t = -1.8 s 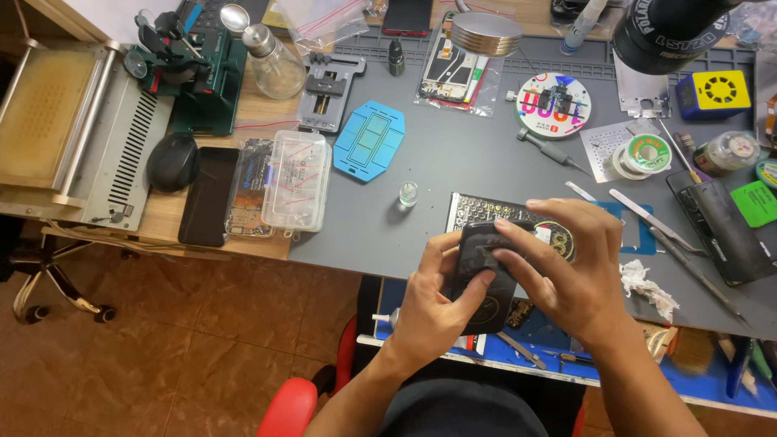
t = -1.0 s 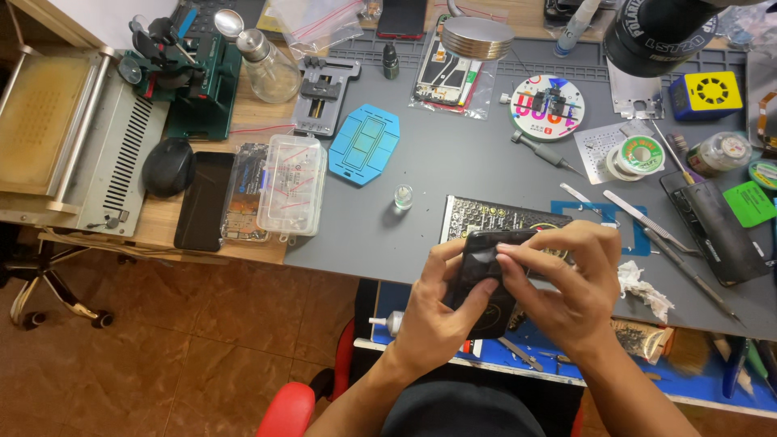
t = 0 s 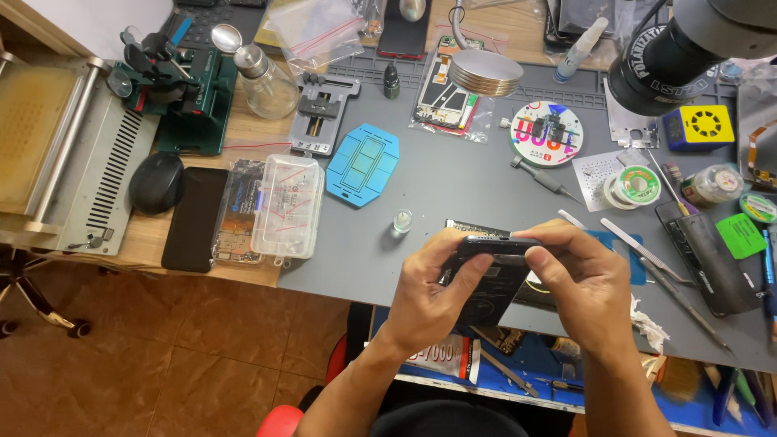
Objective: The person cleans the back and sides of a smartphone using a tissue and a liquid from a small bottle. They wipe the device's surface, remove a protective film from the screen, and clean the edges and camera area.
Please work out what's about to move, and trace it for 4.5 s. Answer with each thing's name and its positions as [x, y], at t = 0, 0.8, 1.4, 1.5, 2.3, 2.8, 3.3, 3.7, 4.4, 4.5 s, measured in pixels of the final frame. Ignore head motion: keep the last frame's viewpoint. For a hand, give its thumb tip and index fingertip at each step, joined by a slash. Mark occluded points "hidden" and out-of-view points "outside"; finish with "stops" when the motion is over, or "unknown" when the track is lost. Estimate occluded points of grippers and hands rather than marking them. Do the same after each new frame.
black smartphone: [492, 279] [485, 269] [519, 261] [519, 264] [515, 278] [513, 282] [501, 296] [503, 299] [500, 304] [501, 305]
left hand: [485, 256]/[492, 242] [478, 238]/[488, 231] [493, 237]/[513, 224] [498, 239]/[515, 225] [493, 232]/[517, 213] [512, 253]/[520, 235] [504, 262]/[512, 248] [507, 265]/[515, 251] [507, 274]/[511, 259] [510, 275]/[514, 260]
right hand: [532, 247]/[520, 237] [526, 251]/[510, 225] [533, 249]/[550, 243] [536, 251]/[552, 245] [540, 241]/[550, 238] [524, 250]/[533, 249] [521, 261]/[525, 246] [522, 260]/[525, 246] [520, 293]/[521, 256] [526, 282]/[521, 256]

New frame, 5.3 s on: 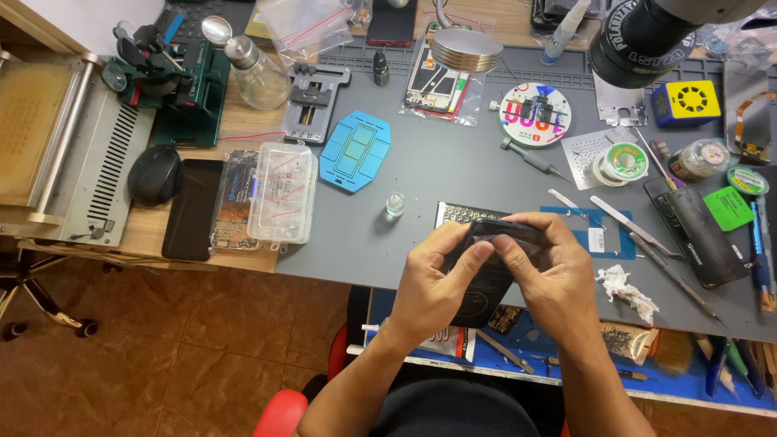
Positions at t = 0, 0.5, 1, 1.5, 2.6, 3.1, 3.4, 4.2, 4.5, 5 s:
black smartphone: [488, 273] [481, 275] [484, 278] [480, 293] [401, 324] [364, 342] [372, 325] [402, 308] [384, 317] [432, 341]
crumpled white tissue: [626, 293] [626, 293] [626, 293] [626, 293] [626, 293] [626, 293] [626, 293] [631, 283] [649, 284] [555, 254]
long metal craft knife: [677, 278] [677, 278] [677, 278] [677, 278] [677, 278] [677, 278] [677, 278] [677, 278] [636, 276] [650, 298]
left hand: [489, 243]/[497, 233] [477, 237]/[491, 235] [486, 251]/[494, 239] [476, 265]/[490, 263] [381, 286]/[390, 279] [339, 303]/[343, 290] [354, 284]/[360, 277] [383, 276]/[390, 268] [363, 286]/[367, 274] [419, 310]/[430, 297]
right hand: [501, 238]/[506, 217] [504, 247]/[502, 234] [508, 258]/[514, 245] [496, 286]/[508, 281] [663, 302]/[680, 277] unknown

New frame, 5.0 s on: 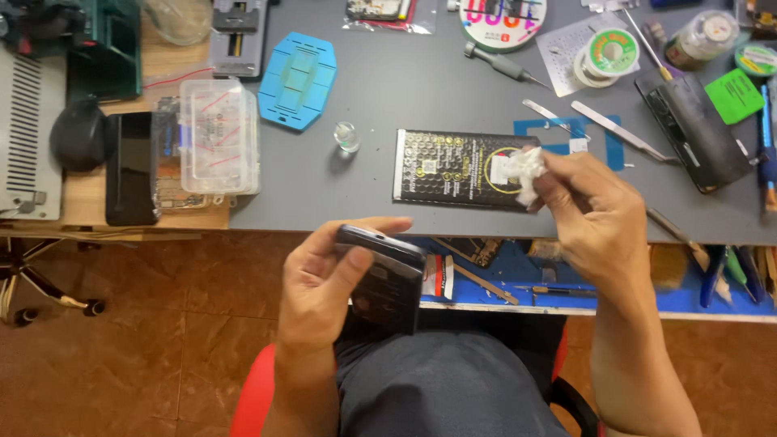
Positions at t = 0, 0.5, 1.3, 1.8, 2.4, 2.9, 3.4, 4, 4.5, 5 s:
black smartphone: [384, 282] [432, 268] [427, 266] [406, 271] [394, 259] [392, 256] [365, 261] [314, 247] [350, 252] [316, 210]
crumpled white tissue: [526, 172] [461, 179] [435, 184] [447, 173] [434, 164] [433, 164] [407, 166] [366, 140] [400, 173] [392, 167]
small clear bottle: [346, 138] [346, 138] [346, 138] [346, 138] [346, 138] [346, 138] [346, 138] [345, 151] [355, 173] [324, 162]
left hand: [365, 250]/[380, 234] [424, 236]/[439, 193] [418, 232]/[430, 178] [397, 234]/[418, 180] [394, 226]/[411, 209] [390, 225]/[406, 206] [355, 216]/[375, 200] [277, 199]/[293, 177] [321, 199]/[333, 184] [322, 211]/[328, 191]
right hand: [541, 181]/[538, 154] [467, 192]/[482, 201] [455, 195]/[435, 159] [445, 173]/[447, 156] [430, 171]/[433, 149] [420, 171]/[422, 143] [404, 161]/[410, 155] [359, 135]/[358, 131] [398, 153]/[392, 152] [398, 160]/[384, 146]

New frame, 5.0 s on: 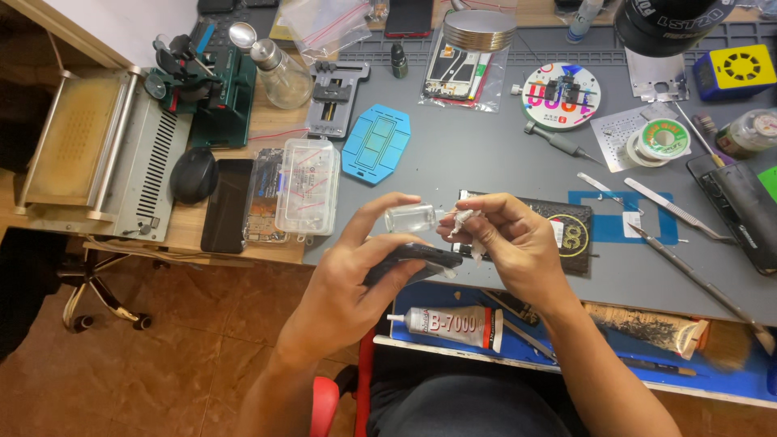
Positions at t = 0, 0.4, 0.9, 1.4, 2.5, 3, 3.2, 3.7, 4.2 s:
black smartphone: [413, 261] [424, 255] [435, 253] [445, 251] [446, 256] [434, 248] [424, 274] [415, 264] [419, 245]
crumpled white tissue: [466, 226] [468, 225] [470, 224] [472, 225] [473, 228] [485, 226] [501, 228] [505, 161] [506, 203]
small clear bottle: [412, 218] [424, 215] [433, 215] [440, 216] [441, 219] [436, 204] [434, 204] [498, 169] [507, 164]
left hand: [417, 262]/[424, 246] [431, 259]/[434, 242] [438, 257]/[444, 241] [444, 255]/[454, 236] [447, 259]/[453, 238] [439, 249]/[448, 228] [429, 235]/[446, 204] [420, 221]/[431, 220] [421, 220]/[432, 212]
right hand: [472, 221]/[460, 208] [476, 220]/[464, 209] [476, 221]/[466, 209] [478, 220]/[468, 209] [477, 225]/[467, 214] [489, 220]/[479, 210] [503, 220]/[495, 214] [499, 159]/[494, 156] [512, 211]/[523, 191]

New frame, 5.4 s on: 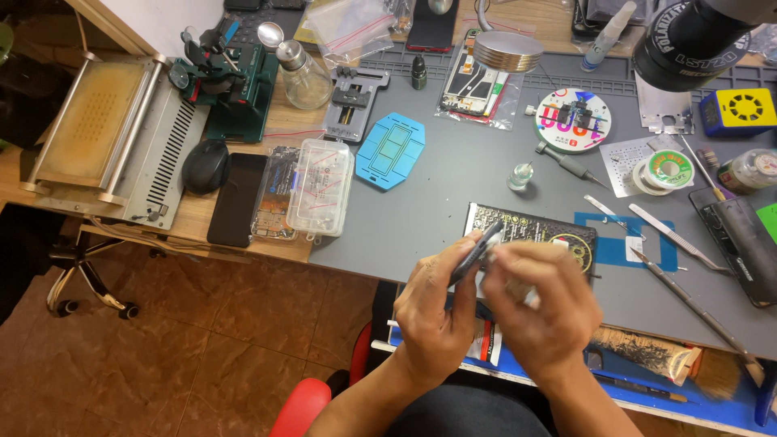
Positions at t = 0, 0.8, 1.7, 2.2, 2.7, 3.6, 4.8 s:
black smartphone: [475, 255] [473, 256] [460, 264] [449, 282] [455, 280] [443, 273] [441, 275]
crumpled white tissue: [493, 248] [467, 270] [459, 271] [497, 264] [475, 256] [469, 244] [462, 282]
left hand: [471, 269]/[470, 248] [463, 273]/[462, 248] [449, 281]/[450, 257] [441, 248]/[450, 236] [454, 253]/[462, 234] [444, 254]/[451, 232] [440, 251]/[450, 235]
right hand: [490, 259]/[498, 258] [478, 278]/[480, 272] [466, 284]/[470, 272] [501, 267]/[499, 263] [480, 262]/[480, 256] [467, 243]/[467, 238] [470, 280]/[467, 281]

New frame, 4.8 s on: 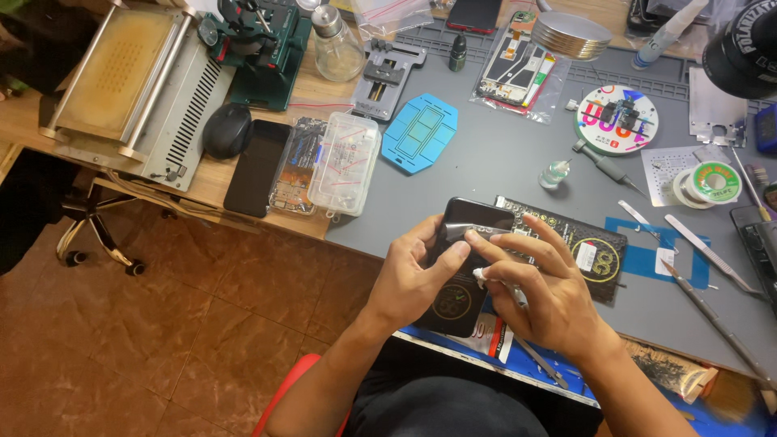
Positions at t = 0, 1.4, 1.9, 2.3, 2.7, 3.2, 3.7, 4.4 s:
black smartphone: [465, 267] [504, 251] [493, 253] [486, 255] [480, 254] [462, 253] [457, 254] [447, 292]
crumpled white tissue: [486, 277] [506, 250] [511, 244] [502, 241] [502, 239] [488, 236] [476, 231] [517, 253]
left hand: [468, 243]/[478, 227] [495, 273]/[500, 240] [488, 272]/[491, 241] [484, 271]/[488, 242] [474, 272]/[480, 241] [468, 269]/[474, 237] [463, 265]/[469, 232] [450, 248]/[460, 235]
right hand: [494, 276]/[492, 276] [520, 260]/[510, 251] [519, 245]/[516, 234] [517, 245]/[513, 238] [512, 246]/[508, 236] [505, 242]/[501, 231] [493, 240]/[488, 229] [535, 253]/[523, 249]

